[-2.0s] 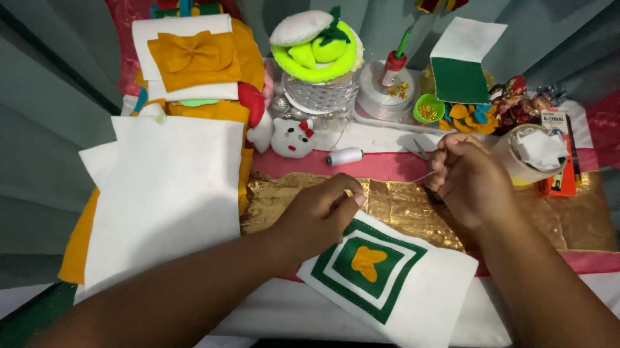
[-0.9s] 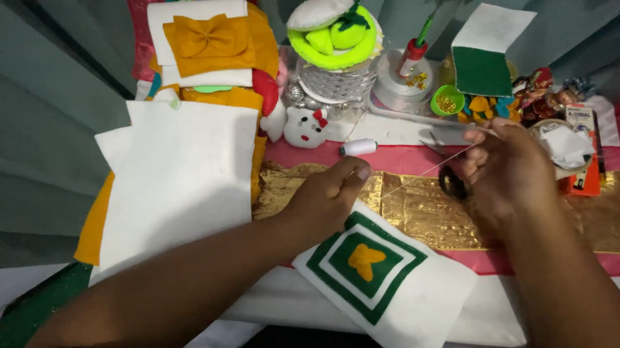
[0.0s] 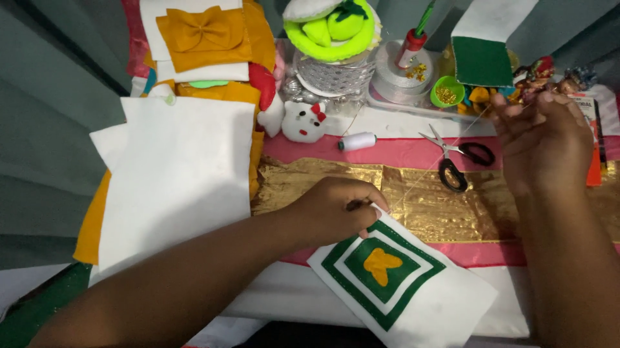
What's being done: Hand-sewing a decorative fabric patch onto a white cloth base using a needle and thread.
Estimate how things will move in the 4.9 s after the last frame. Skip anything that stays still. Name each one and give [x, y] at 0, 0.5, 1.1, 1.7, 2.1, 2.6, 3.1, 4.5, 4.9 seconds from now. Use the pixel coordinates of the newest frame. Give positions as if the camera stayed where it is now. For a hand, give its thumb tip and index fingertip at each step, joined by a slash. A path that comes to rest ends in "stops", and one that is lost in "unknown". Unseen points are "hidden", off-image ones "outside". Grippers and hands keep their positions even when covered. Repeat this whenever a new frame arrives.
white felt cloth with green and yellow butterfly patch: [401, 277] [401, 279] [403, 281] [399, 247] stops
sewing needle with white thread: [538, 98] [562, 95] [593, 83] [390, 187] [385, 199] [388, 199] [389, 199] [392, 204] [391, 205]
left hand: [372, 210]/[385, 216] [376, 221]/[388, 219] [382, 221]/[386, 228] [376, 182]/[383, 188] [376, 182]/[376, 190] [379, 192]/[386, 194] [382, 195]/[385, 198] [382, 198]/[384, 198] [382, 201]/[382, 202]
right hand: [537, 101]/[542, 106] [565, 98]/[567, 103] outside/[616, 83] [403, 196]/[396, 185] [396, 210]/[390, 219] [396, 206]/[397, 221] [392, 206]/[397, 222] [399, 210]/[403, 234] [397, 210]/[401, 234]

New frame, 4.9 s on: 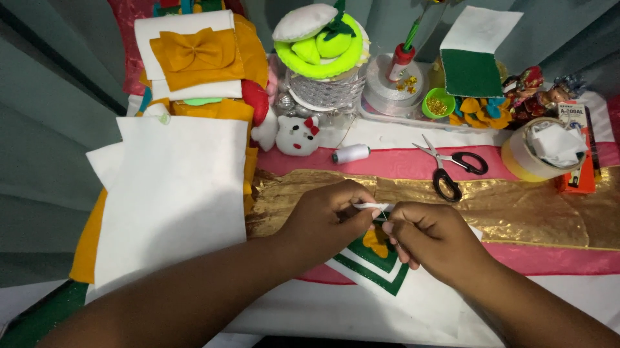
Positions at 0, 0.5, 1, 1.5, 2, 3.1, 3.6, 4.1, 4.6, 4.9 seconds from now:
white felt cloth with green and yellow butterfly patch: [389, 259] [390, 259] [390, 260] [389, 264] [399, 269] [403, 270] [402, 278] [401, 281] [408, 297] [407, 298]
sewing needle with white thread: [385, 217] [386, 216] [385, 216] [380, 223] hidden [500, 121] [485, 133] [511, 120] [545, 98] [562, 100]
left hand: [374, 214]/[375, 215] [375, 212]/[376, 215] [374, 216]/[376, 218] [372, 213]/[377, 212] [374, 208]/[377, 208] [376, 218]/[379, 223] [377, 224]/[383, 228] [375, 210]/[377, 227] [377, 249]/[387, 246] [377, 252]/[388, 249]
right hand: [391, 222]/[395, 246] [395, 223]/[397, 247] [390, 221]/[396, 247] [372, 249]/[384, 220] [380, 247]/[381, 201] [509, 118]/[518, 121] [489, 132]/[495, 135] [514, 117]/[520, 121] [540, 105]/[538, 104] [565, 98]/[560, 100]

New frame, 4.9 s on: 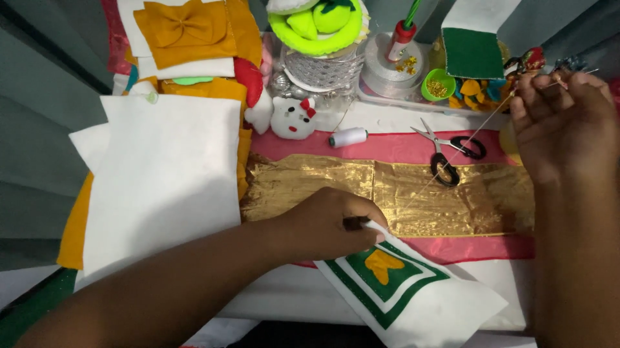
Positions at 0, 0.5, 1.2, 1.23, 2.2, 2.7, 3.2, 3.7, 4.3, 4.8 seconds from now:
white felt cloth with green and yellow butterfly patch: [406, 281] [405, 283] [404, 283] [404, 283] [404, 278] [406, 234] [399, 236] [396, 236] [395, 240] [394, 241]
sewing needle with white thread: [567, 80] [557, 82] [551, 88] [540, 92] [404, 190] [426, 151] [373, 180] [375, 181] [372, 185] [373, 188]
left hand: [377, 236]/[387, 233] [381, 235]/[387, 237] [378, 236]/[387, 237] [378, 236]/[387, 236] [378, 225]/[386, 226] [365, 183]/[367, 192] [362, 176]/[361, 184] [361, 177]/[362, 191] [364, 181]/[369, 192] [361, 185]/[370, 197]
right hand: [570, 79]/[564, 81] [557, 80]/[562, 84] [572, 81]/[574, 85] [548, 93]/[554, 93] [415, 181]/[404, 180] [436, 155]/[420, 145] [384, 189]/[370, 172] [382, 192]/[377, 198] [379, 195]/[375, 193] [383, 200]/[378, 196]

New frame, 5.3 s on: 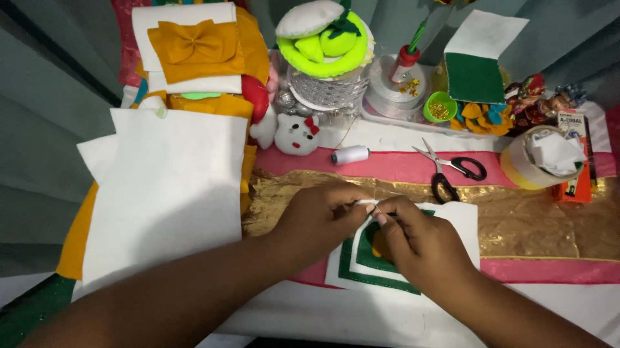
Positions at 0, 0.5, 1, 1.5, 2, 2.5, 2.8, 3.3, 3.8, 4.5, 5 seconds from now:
white felt cloth with green and yellow butterfly patch: [395, 263] [395, 263] [396, 264] [401, 259] [402, 253] [405, 259] [406, 263] stops
sewing needle with white thread: [375, 208] [373, 210] [374, 210] [374, 209] [378, 207] [382, 205] [384, 204] [411, 220] [462, 212] [563, 127] [574, 112]
left hand: [364, 209]/[365, 218] [364, 210]/[355, 220] [365, 212]/[364, 217] [366, 210]/[370, 210] [368, 205]/[372, 209] [377, 219]/[364, 234] [382, 234]/[378, 235] [380, 230]/[383, 232] [378, 226]/[385, 224] stops
right hand: [387, 223]/[380, 215] [385, 221]/[379, 214] [384, 221]/[378, 214] [378, 219]/[377, 214] [384, 236]/[389, 185] [377, 231]/[382, 186] [383, 221]/[374, 207] [418, 224]/[409, 230] [470, 208]/[471, 225] [588, 112]/[583, 118] [589, 110]/[572, 116]

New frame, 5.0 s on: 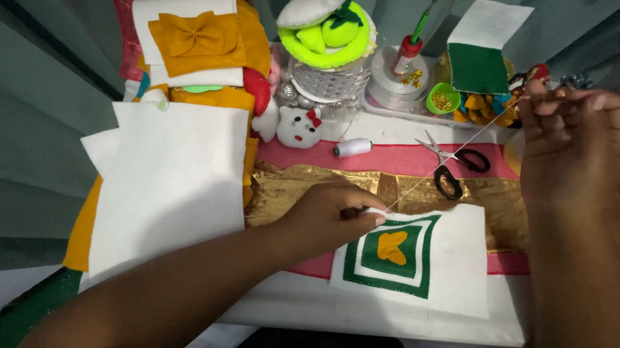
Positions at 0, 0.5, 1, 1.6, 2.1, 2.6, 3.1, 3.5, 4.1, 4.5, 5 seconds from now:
sewing needle with white thread: [579, 101] [559, 107] [480, 137] [395, 211] [415, 207] [392, 198] [386, 204] stops
left hand: [380, 218]/[387, 212] [381, 218]/[386, 216] [380, 220]/[388, 217] [383, 220]/[389, 217] [384, 220]/[389, 218] [371, 197]/[376, 200] [371, 200]/[377, 203] [372, 200]/[377, 203] [372, 201]/[375, 201] [373, 200]/[376, 203] [371, 202]/[369, 207]
right hand: [594, 98]/[578, 104] [607, 99]/[589, 97] [491, 135]/[483, 142] [399, 209]/[397, 216] [428, 194]/[422, 202] [403, 201]/[396, 194] [399, 216]/[393, 214] [398, 216]/[392, 214] [398, 218]/[392, 222] [394, 217]/[388, 220] [392, 218]/[389, 222]

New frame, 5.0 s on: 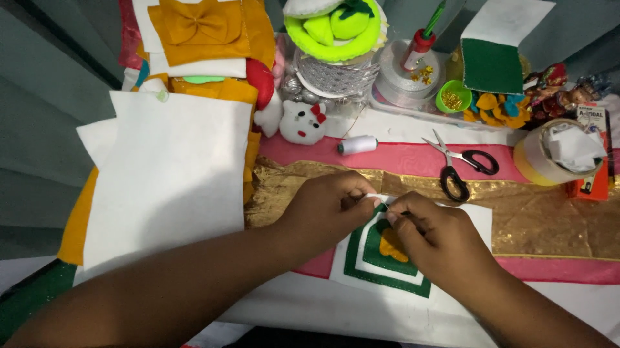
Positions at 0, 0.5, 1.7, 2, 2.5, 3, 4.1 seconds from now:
sewing needle with white thread: [386, 207] [385, 207] [380, 212] [381, 222] [389, 220] [541, 172] [437, 147]
left hand: [375, 202]/[373, 207] [374, 205]/[374, 207] [375, 198]/[375, 204] [372, 197]/[374, 200] [379, 212]/[375, 213] [378, 204]/[366, 215] [379, 208]/[385, 202]
right hand: [395, 219]/[392, 223] [396, 221]/[389, 222] [386, 221]/[380, 214] [381, 233]/[378, 209] [384, 232]/[403, 241] [568, 169]/[563, 194] [452, 151]/[444, 140]

